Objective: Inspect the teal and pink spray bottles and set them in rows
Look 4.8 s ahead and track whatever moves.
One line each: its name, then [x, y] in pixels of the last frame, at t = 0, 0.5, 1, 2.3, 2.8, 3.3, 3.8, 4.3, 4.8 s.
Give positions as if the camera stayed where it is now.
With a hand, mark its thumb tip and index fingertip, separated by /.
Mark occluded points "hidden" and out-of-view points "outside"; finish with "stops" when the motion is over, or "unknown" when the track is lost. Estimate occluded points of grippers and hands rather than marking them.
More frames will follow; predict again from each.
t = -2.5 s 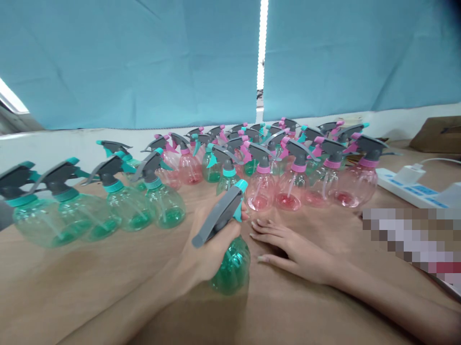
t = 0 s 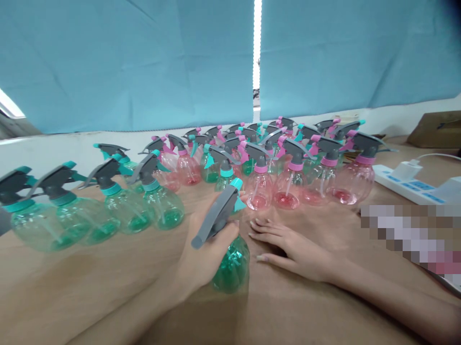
teal spray bottle with grey trigger head: [228, 248] hidden hidden [227, 248] [227, 248] [229, 249] [230, 249] [225, 238] [206, 214]

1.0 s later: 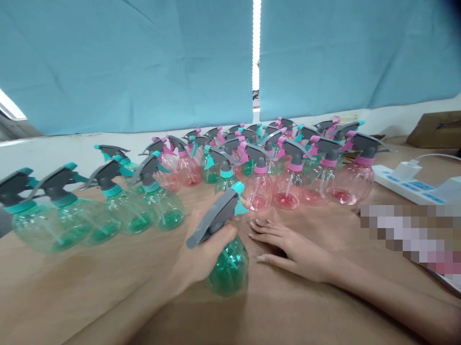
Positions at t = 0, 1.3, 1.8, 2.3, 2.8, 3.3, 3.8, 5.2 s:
teal spray bottle with grey trigger head: hidden [227, 249] [228, 249] [229, 249] [230, 249] [226, 238] [207, 214] [198, 197]

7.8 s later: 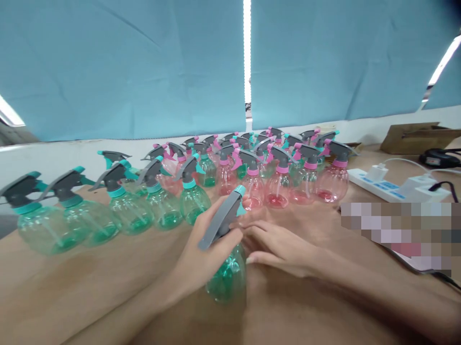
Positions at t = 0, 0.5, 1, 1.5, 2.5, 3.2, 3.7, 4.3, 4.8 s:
teal spray bottle with grey trigger head: [225, 257] [225, 248] [227, 245] [228, 244] [229, 243] [229, 244] [228, 245] [228, 245] [230, 242]
left hand: [236, 231]/[241, 221] [235, 231]/[247, 222] [237, 235]/[246, 229] [241, 234]/[253, 214] [242, 223]/[240, 227] [244, 229]/[247, 221] unknown
right hand: [245, 262]/[243, 243] [258, 264]/[248, 225] [260, 267]/[248, 225] [258, 255]/[249, 229] stops

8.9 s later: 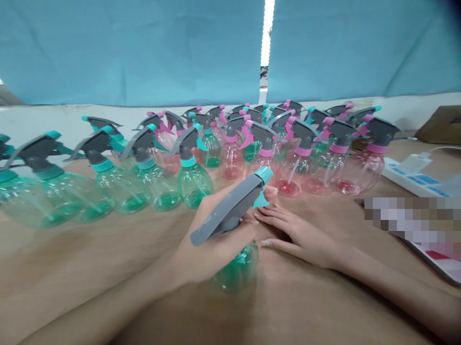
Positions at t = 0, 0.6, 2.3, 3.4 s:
left hand: [255, 220]/[263, 218] [255, 221]/[258, 217] [256, 230]/[272, 200] [254, 229]/[267, 208]

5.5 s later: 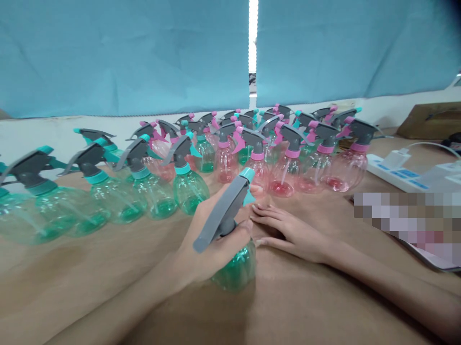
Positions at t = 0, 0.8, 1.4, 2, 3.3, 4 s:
teal spray bottle with grey trigger head: [231, 242] [213, 232] [218, 200] [223, 182] [225, 177] [225, 177]
left hand: [248, 220]/[252, 210] [238, 198]/[231, 196] [208, 209]/[210, 188] [208, 238]/[209, 233] [292, 269]/[290, 280] [257, 212]/[261, 218]
right hand: [260, 244]/[249, 218] [207, 269]/[212, 206] [217, 214]/[229, 184] [218, 195]/[229, 179] [250, 173]/[257, 151] [244, 174]/[260, 163]

